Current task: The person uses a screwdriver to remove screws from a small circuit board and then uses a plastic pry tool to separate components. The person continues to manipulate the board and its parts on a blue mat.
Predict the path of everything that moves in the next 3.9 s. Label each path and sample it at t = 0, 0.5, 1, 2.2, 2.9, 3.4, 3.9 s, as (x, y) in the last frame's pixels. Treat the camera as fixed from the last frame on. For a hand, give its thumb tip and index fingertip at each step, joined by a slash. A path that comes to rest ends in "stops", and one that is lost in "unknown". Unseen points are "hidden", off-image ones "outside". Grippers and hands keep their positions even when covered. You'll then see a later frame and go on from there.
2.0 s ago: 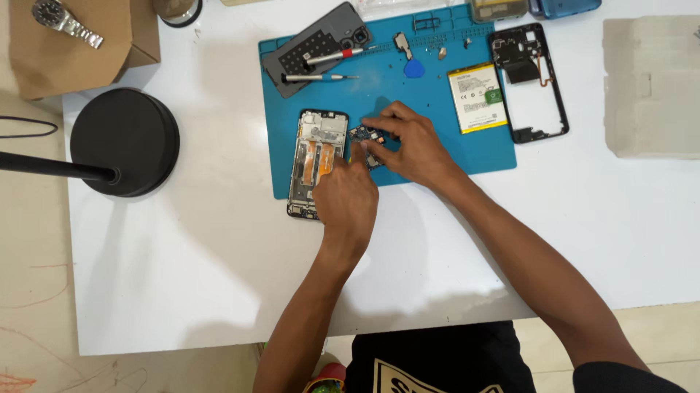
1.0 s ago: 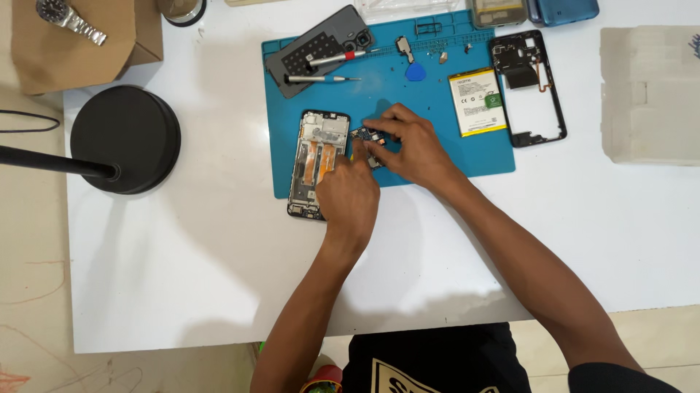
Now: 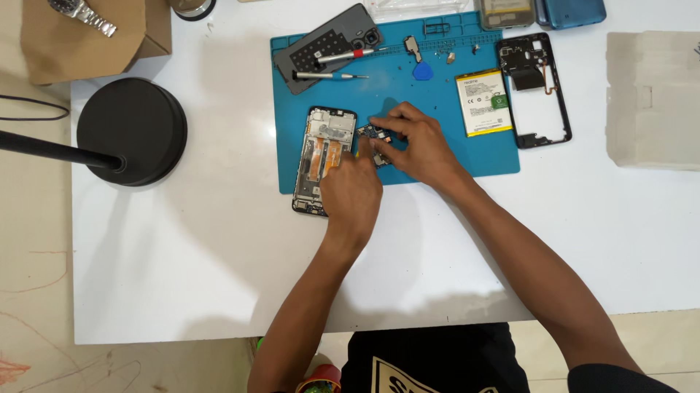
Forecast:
silver screwdriver with yellow band: (357, 156) (358, 156) (359, 158) (378, 150) (348, 137) (353, 150) hidden
left hand: (361, 161)/(361, 146) (364, 162)/(361, 140) (365, 164)/(362, 141) (383, 151)/(378, 133) (354, 137)/(347, 121) (360, 149)/(355, 138) (366, 153)/(361, 138)
right hand: (371, 147)/(368, 119) (371, 148)/(366, 118) (372, 148)/(367, 120) (387, 130)/(388, 130) (389, 172)/(368, 112) (369, 174)/(374, 102) (374, 173)/(372, 109)

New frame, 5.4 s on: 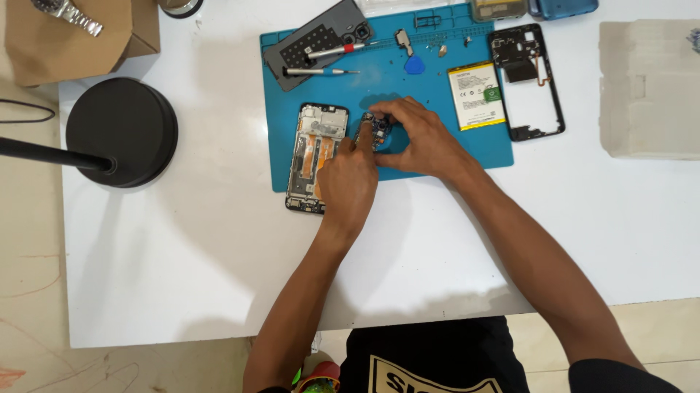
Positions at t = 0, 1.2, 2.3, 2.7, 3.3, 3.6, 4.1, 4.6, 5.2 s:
left hand: (364, 147)/(362, 118) (366, 162)/(365, 132) (364, 162)/(365, 133) (365, 162)/(367, 129) (366, 162)/(366, 132) (364, 163)/(365, 132) (365, 163)/(367, 131) (365, 166)/(367, 135) (369, 161)/(368, 129)
right hand: (369, 164)/(366, 109) (378, 168)/(377, 133) stops

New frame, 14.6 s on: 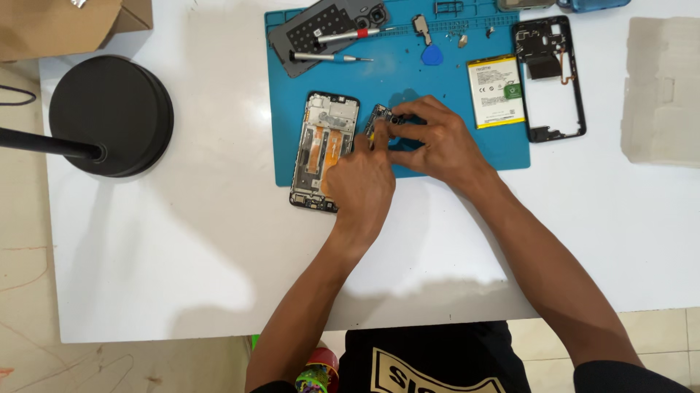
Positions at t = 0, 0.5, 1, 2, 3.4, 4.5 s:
silver screwdriver with yellow band: (371, 138) (372, 136) (369, 139) (370, 133) (421, 66) (415, 71)
left hand: (373, 154)/(377, 121) (375, 151)/(377, 117) (374, 152)/(377, 117) (370, 148)/(376, 115) (398, 141)/(374, 121) (394, 142)/(373, 126)
right hand: (387, 155)/(387, 126) (389, 156)/(387, 128) (387, 154)/(385, 127) (388, 155)/(386, 129) (399, 64)/(403, 49) (396, 78)/(401, 67)

